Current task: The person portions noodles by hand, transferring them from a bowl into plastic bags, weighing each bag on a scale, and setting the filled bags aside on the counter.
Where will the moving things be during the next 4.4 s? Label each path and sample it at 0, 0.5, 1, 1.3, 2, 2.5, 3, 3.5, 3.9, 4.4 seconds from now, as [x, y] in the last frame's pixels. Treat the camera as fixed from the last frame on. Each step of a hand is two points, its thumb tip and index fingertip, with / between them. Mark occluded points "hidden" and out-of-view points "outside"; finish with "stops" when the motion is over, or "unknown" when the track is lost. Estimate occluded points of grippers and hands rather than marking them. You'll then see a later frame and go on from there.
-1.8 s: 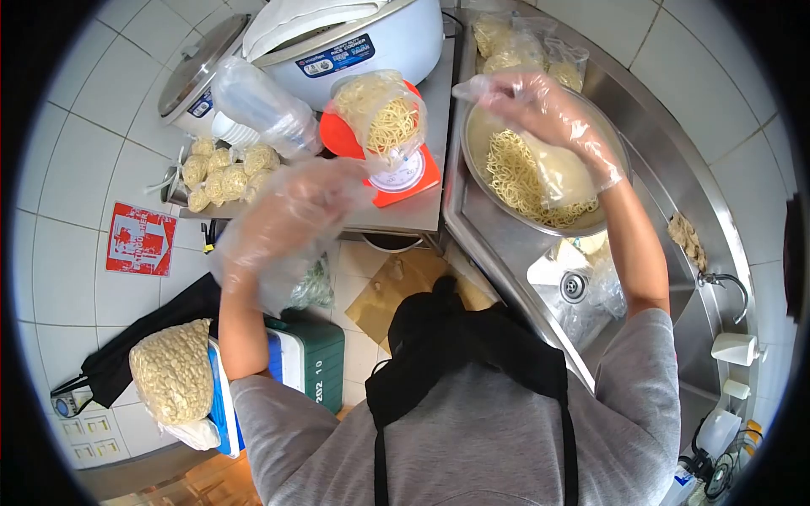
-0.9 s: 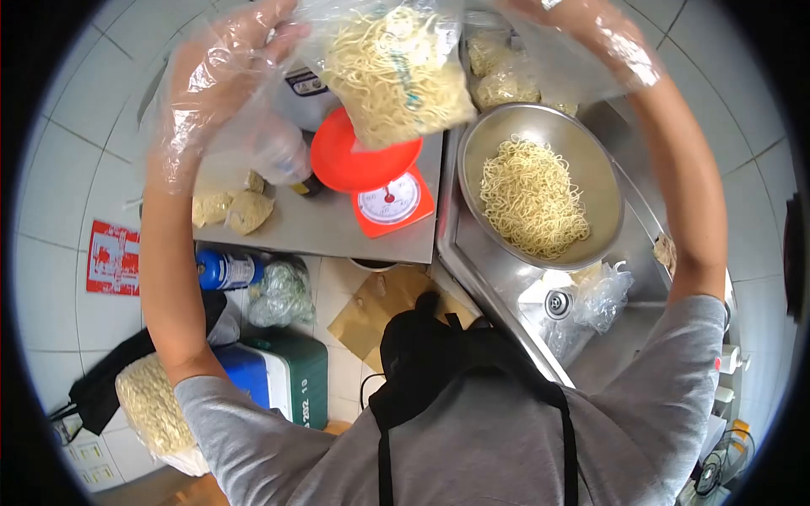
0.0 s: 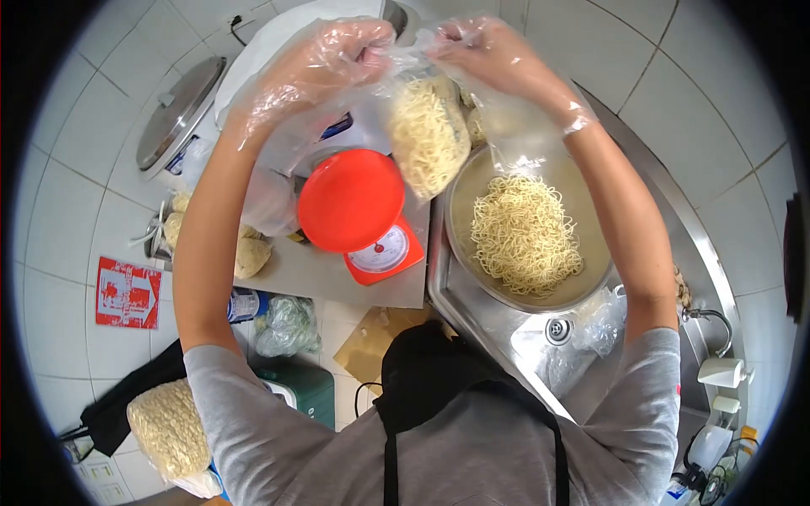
clear plastic bag of noodles: [425, 126] [331, 192] [361, 211] [368, 230] [348, 202] [353, 192] [350, 203] [373, 219] [363, 213] [347, 218]
left hand: [381, 60]/[354, 53] [303, 191]/[299, 185] [352, 253]/[347, 232] [360, 274]/[373, 236] [321, 218]/[315, 201] [337, 178]/[329, 165] [305, 218]/[294, 190] [359, 292]/[369, 271] [357, 263]/[360, 247] [360, 280]/[365, 271]
right hand: [432, 52]/[436, 37] [363, 155]/[371, 147] [429, 222]/[433, 191] [457, 237]/[459, 183] [378, 195]/[369, 167] [359, 162]/[364, 150] [457, 189]/[452, 157] [488, 205]/[488, 189] [392, 217]/[399, 201] [382, 201]/[385, 198]

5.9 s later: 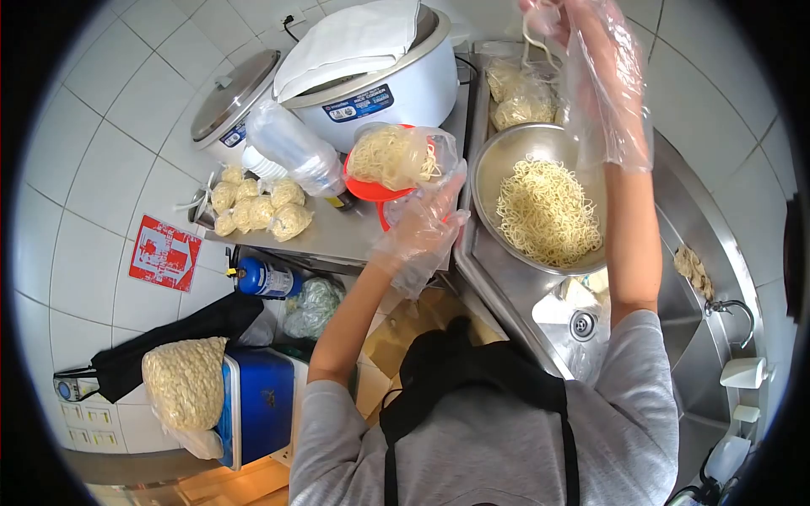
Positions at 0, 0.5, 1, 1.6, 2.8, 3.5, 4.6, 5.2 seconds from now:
clear plastic bag of noodles: [395, 157] [396, 157] [396, 157] [396, 157] [396, 157] [396, 157] [417, 108] [620, 110]
left hand: [464, 214]/[457, 171] [450, 281]/[461, 262] [469, 248]/[468, 232] [462, 214]/[459, 190] [467, 226]/[455, 181] [442, 258]/[446, 234] [364, 69]/[362, 60] [594, 77]/[593, 77]
right hand: [570, 6]/[554, 9] [549, 167]/[555, 166] [445, 167]/[449, 161] [417, 86]/[422, 87] [555, 176]/[562, 171] [473, 185]/[475, 188] [459, 50]/[455, 50] [645, 82]/[643, 82]

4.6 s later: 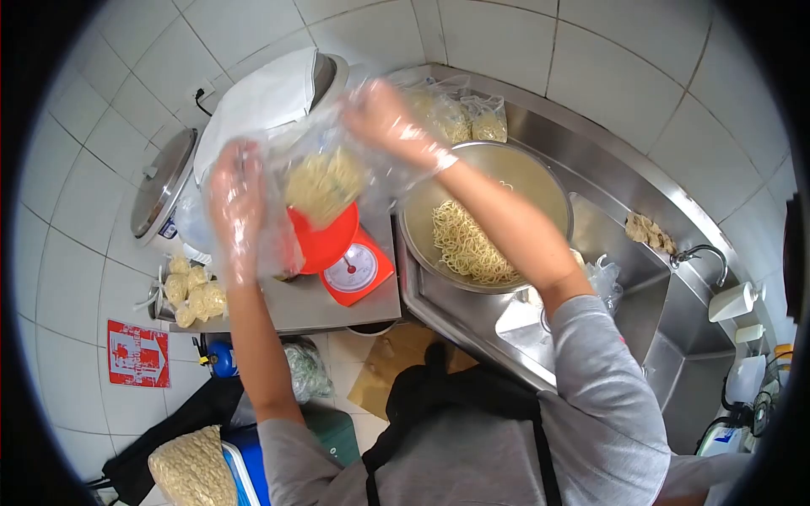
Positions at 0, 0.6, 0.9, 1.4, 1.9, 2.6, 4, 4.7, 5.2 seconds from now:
clear plastic bag of noodles: [323, 180] [533, 110] [513, 135] [495, 128] stops
clear plastic bag of noodles: hidden hidden hidden hidden hidden hidden [180, 171] [389, 138] [461, 189]
left hand: [261, 156]/[259, 145] [499, 83]/[498, 83] [490, 117]/[488, 117] [479, 151]/[484, 142] [367, 312]/[367, 301] [189, 290]/[181, 278] [120, 214]/[107, 207] [418, 184]/[390, 159] [455, 195]/[449, 188]
right hand: [350, 107]/[348, 106] [553, 71]/[552, 72] [512, 120]/[506, 115] [519, 104]/[523, 101] [492, 247]/[473, 204] [492, 218]/[492, 197] [476, 212]/[470, 186] [426, 146]/[427, 130] [475, 174]/[477, 169]

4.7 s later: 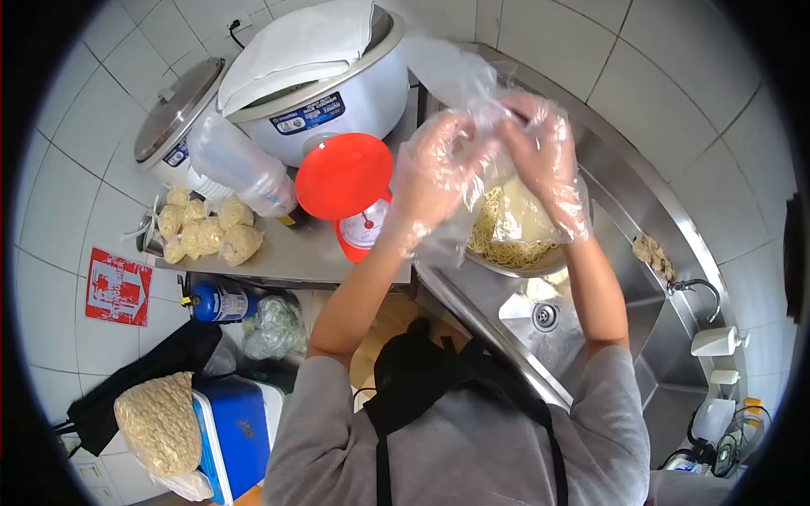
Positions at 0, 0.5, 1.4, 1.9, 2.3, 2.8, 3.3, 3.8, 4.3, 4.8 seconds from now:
clear plastic bag of noodles: [466, 95] [504, 166] [469, 151] [467, 128] [463, 134] [456, 107] [459, 120] [479, 166] [457, 173] [457, 179]
bunch of loose yellow noodles: [504, 230] [504, 230] [499, 217] [525, 167] [493, 210] [584, 51] [525, 161] [508, 223] [530, 188] [525, 213]
left hand: [487, 146]/[461, 115] [498, 171]/[492, 163] [450, 157]/[466, 134] [450, 135]/[456, 102] [447, 147]/[453, 115] [442, 109]/[441, 84] [445, 127]/[442, 96] [466, 175]/[464, 143] [457, 182]/[441, 150] [454, 191]/[442, 153]
right hand: [500, 113]/[501, 99] [522, 156]/[523, 152] [496, 219]/[485, 194] [542, 144]/[543, 121] [507, 197]/[513, 174] [602, 28]/[614, 8] [539, 149]/[541, 116] [504, 202]/[493, 175] [533, 188]/[523, 148] [518, 228]/[499, 212]

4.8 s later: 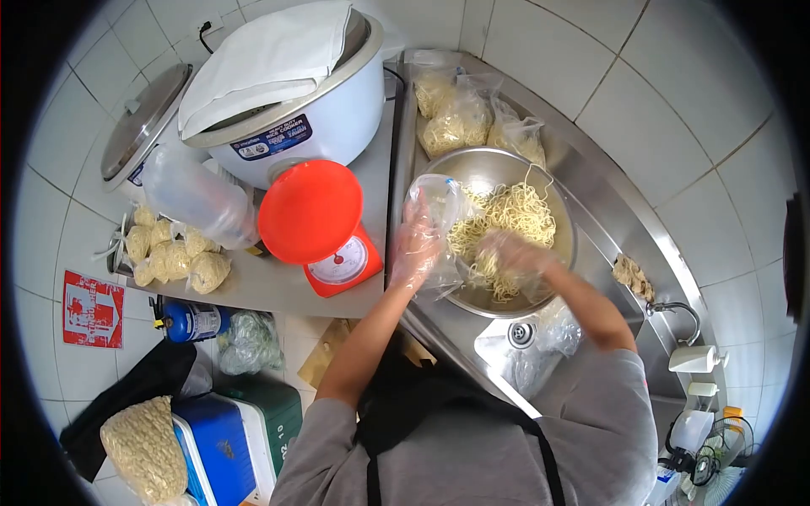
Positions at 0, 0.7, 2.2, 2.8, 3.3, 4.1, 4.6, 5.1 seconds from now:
clear plastic bag of noodles: [434, 213] [437, 208] [462, 211] [475, 244] [457, 206] [485, 251] [471, 253] [465, 241]
bunch of loose yellow noodles: [504, 240] [496, 234] [511, 246] [469, 306] [499, 267] [529, 265] [523, 267] [509, 285]
left hand: [430, 224]/[418, 184] [436, 218]/[420, 179] [464, 228]/[491, 194] [484, 249]/[478, 194] [459, 194]/[471, 138] [477, 251]/[485, 202] [455, 248]/[459, 200] [449, 237]/[444, 189]
right hand: [497, 259]/[478, 241] [478, 255]/[472, 235] [506, 203]/[495, 200] [498, 247]/[494, 219] [488, 252]/[501, 252] [490, 232]/[483, 229] [497, 252]/[500, 207] [546, 163]/[557, 167]

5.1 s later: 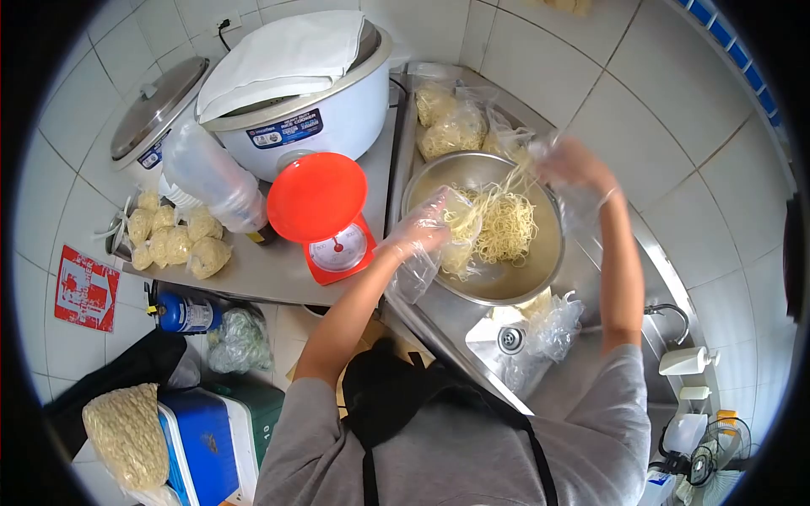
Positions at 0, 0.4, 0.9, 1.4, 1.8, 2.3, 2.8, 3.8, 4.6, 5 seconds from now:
clear plastic bag of noodles: [458, 231] [464, 232] [460, 237] [467, 233] [463, 242] [358, 169] [325, 193] [361, 200] [355, 189] [334, 190]
bunch of loose yellow noodles: [501, 223] [501, 223] [501, 223] [501, 223] [501, 223] [501, 223] [501, 223] [501, 223] [485, 224] [489, 245]
left hand: [444, 227]/[440, 184] [459, 226]/[456, 185] [452, 228]/[453, 187] [457, 232]/[454, 193] [440, 225]/[456, 204] [338, 70]/[366, 61] [333, 160]/[339, 159] [368, 181]/[350, 181] [359, 181]/[350, 157] [345, 171]/[347, 139]
right hand: [533, 159]/[543, 163] [565, 58]/[569, 60] [470, 241]/[474, 201] [488, 197]/[483, 183] [492, 193]/[501, 193] [436, 126]/[428, 127] [377, 197]/[393, 199] [474, 272]/[475, 275] [478, 241]/[482, 237] [495, 104]/[491, 95]

